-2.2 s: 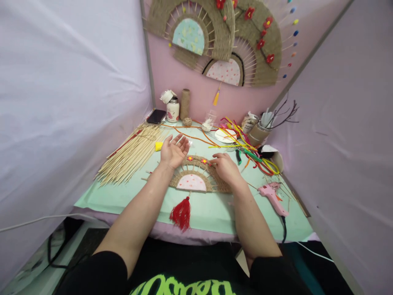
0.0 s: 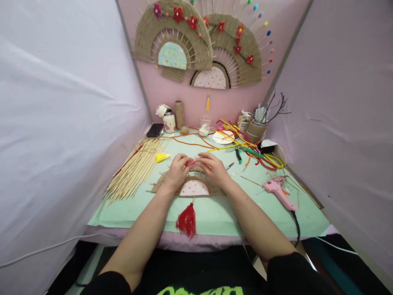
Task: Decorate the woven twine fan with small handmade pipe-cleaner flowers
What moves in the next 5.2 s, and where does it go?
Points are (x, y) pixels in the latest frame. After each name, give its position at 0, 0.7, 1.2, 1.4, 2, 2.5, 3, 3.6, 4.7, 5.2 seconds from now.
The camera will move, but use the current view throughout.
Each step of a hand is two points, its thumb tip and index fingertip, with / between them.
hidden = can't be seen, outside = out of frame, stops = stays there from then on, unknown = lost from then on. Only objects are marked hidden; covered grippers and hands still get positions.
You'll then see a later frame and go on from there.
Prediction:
small clear bag of pink pom-poms: (191, 164) (191, 163) (193, 165) (194, 167) (193, 166) (193, 163) (195, 165) (195, 166) (181, 146) (182, 153)
left hand: (192, 164)/(194, 161) (193, 165)/(193, 164) (195, 168)/(193, 165) (197, 169)/(195, 165) (196, 168)/(194, 164) (194, 165)/(193, 160) (194, 163)/(194, 165) (194, 163)/(193, 164) (183, 146)/(182, 145) (202, 157)/(204, 163)
right hand: (200, 163)/(193, 161) (200, 162)/(194, 160) (199, 165)/(193, 165) (199, 166)/(193, 166) (199, 167)/(194, 167) (198, 166)/(194, 162) (196, 168)/(193, 165) (196, 168)/(195, 169) (211, 153)/(209, 153) (201, 160)/(200, 159)

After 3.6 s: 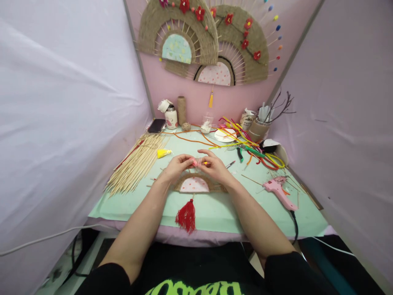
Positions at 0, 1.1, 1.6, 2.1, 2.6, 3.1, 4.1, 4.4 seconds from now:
small clear bag of pink pom-poms: (196, 162) (183, 142) (186, 149) stops
tiny pink pom-pom: hidden hidden (202, 159) hidden hidden hidden (209, 153) (202, 155)
left hand: (196, 159)/(195, 161) (185, 142)/(183, 141) (204, 154)/(205, 160) (190, 148)/(189, 151) (188, 150)/(187, 146) (182, 143)/(182, 149) (186, 152)/(187, 148) (189, 155)/(190, 148)
right hand: (197, 165)/(196, 166) (213, 151)/(211, 150) (203, 157)/(201, 156) (206, 156)/(203, 149) (220, 148)/(218, 145) (220, 148)/(216, 147) (211, 153)/(207, 153) (204, 157)/(200, 156)

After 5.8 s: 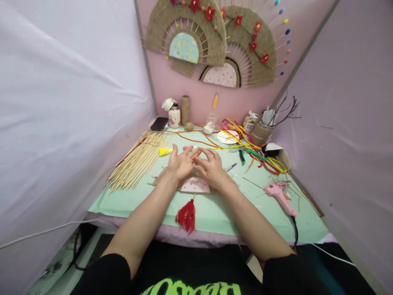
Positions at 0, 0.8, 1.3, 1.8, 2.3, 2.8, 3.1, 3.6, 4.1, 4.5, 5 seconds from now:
left hand: (178, 143)/(195, 145) (176, 141)/(192, 143) (170, 144)/(177, 144) (174, 145)/(179, 146) (175, 146)/(180, 147) (175, 146)/(179, 146) (175, 146)/(179, 146) (175, 146)/(180, 147) (174, 146)/(180, 147) (174, 146)/(180, 147) (172, 144)/(176, 145)
right hand: (194, 167)/(192, 157) (205, 155)/(202, 155) (201, 155)/(199, 156) (201, 159)/(199, 160) (200, 159)/(198, 161) (199, 159)/(198, 162) (203, 162)/(198, 163) (203, 164)/(197, 163) (203, 163)/(197, 162) (203, 163)/(197, 161) (225, 148)/(220, 139)

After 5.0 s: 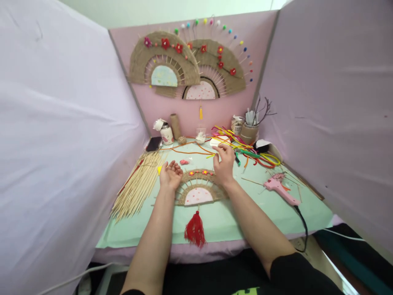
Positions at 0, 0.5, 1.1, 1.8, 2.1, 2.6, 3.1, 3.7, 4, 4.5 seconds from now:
small clear bag of pink pom-poms: (185, 161) (185, 161) (185, 156) (166, 159) (172, 160) (178, 160) stops
left hand: (169, 161)/(173, 161) (187, 154)/(182, 149) (188, 158)/(185, 159) (170, 158)/(166, 157) (174, 162)/(175, 161) (170, 166)/(164, 162) (164, 168)/(160, 163) (166, 164)/(165, 162) stops
right hand: (218, 155)/(212, 148) (239, 149)/(236, 142) (231, 151)/(226, 148) (246, 149)/(242, 146) (250, 150)/(247, 147) (256, 155)/(253, 152) (273, 160)/(268, 158) (258, 140)/(254, 139) (243, 143)/(244, 142) (244, 142)/(246, 142)

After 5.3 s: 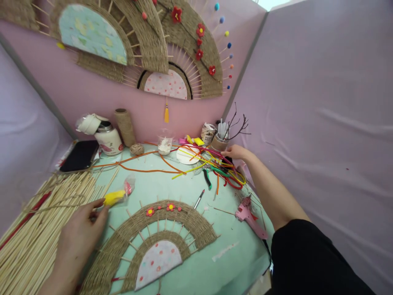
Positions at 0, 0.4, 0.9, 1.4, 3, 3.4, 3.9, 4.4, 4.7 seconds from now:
white round disc: (189, 154) (188, 155) (192, 142) (196, 137) (189, 153) stops
curled white paper wrapper: (240, 165) (240, 165) (240, 165) hidden (235, 152) (235, 159) (236, 158) (238, 163) (239, 166)
left hand: (106, 205)/(103, 202) (107, 207)/(104, 202) (105, 209)/(104, 203) (107, 208)/(105, 203) (117, 207)/(113, 205) (119, 207)/(117, 206) (119, 208)/(116, 205) (117, 209)/(115, 204) (115, 209)/(114, 204)
right hand: (221, 152)/(227, 156) (201, 156)/(200, 155) (201, 143)/(200, 143) (206, 137)/(205, 137) (244, 154)/(239, 148) (242, 170)/(241, 170) (232, 170)/(233, 166) unknown

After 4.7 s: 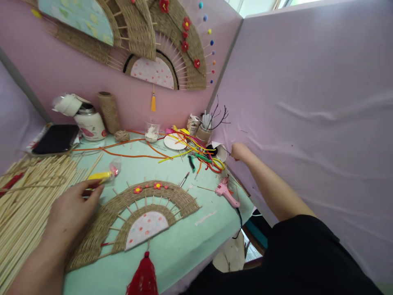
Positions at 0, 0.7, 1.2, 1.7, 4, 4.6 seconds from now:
short dark twig: (228, 151) (155, 174) (125, 195) (129, 191) (135, 149) (150, 155)
green-handled cutters: (192, 162) (192, 162) (192, 162) (192, 162) (167, 164) (170, 168)
left hand: (102, 185)/(99, 184) (95, 184)/(103, 177) (109, 199)/(113, 195) (115, 207)/(121, 206) (130, 159)/(131, 159) (148, 158)/(144, 151)
right hand: (232, 155)/(232, 157) (160, 176)/(160, 177) (140, 186)/(137, 188) (139, 186)/(136, 186) (171, 187)/(171, 187) (173, 182)/(175, 182)

